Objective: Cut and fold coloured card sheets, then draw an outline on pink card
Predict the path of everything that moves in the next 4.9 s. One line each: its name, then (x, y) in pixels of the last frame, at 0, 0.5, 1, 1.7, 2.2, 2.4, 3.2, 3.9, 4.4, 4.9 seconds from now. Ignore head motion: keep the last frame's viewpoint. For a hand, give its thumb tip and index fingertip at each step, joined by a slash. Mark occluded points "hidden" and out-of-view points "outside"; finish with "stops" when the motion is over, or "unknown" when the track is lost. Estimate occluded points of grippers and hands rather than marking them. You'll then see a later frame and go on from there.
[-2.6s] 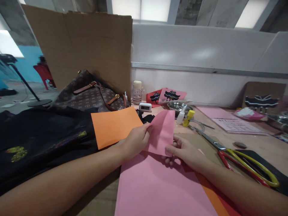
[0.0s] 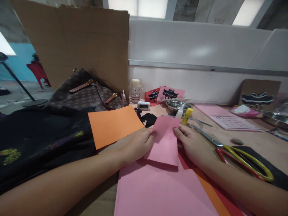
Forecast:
small pink card piece: (163, 142) (160, 134) (159, 131) (156, 126) (161, 131) (163, 135) (165, 175) (165, 161) (162, 158) (161, 158)
left hand: (156, 132)/(156, 135) (153, 129)/(154, 138) (152, 125)/(152, 134) (149, 122)/(146, 131) (157, 129)/(149, 140) (160, 130)/(152, 143) (164, 147)/(163, 152) (150, 128)/(147, 134) (154, 127)/(147, 135) (152, 127)/(149, 134)
right hand: (175, 129)/(177, 139) (168, 130)/(166, 134) (167, 132)/(164, 132) (167, 133)/(164, 132) (174, 127)/(177, 140) unknown

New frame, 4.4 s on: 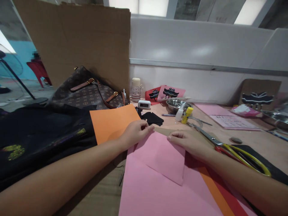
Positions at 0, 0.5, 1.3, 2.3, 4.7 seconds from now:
small pink card piece: (162, 155) (162, 155) (164, 159) (143, 119) hidden
left hand: (154, 126)/(148, 134) (153, 125)/(150, 132) (154, 131)/(154, 136) (136, 101)/(134, 107) unknown
right hand: (168, 137)/(174, 145) (168, 137)/(172, 146) (167, 141)/(178, 145) outside/(152, 202) unknown

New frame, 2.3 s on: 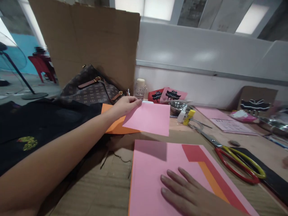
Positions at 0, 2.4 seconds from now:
left hand: (143, 101)/(140, 107) outside/(169, 202)
right hand: outside/(159, 195) (287, 196)/(202, 148)

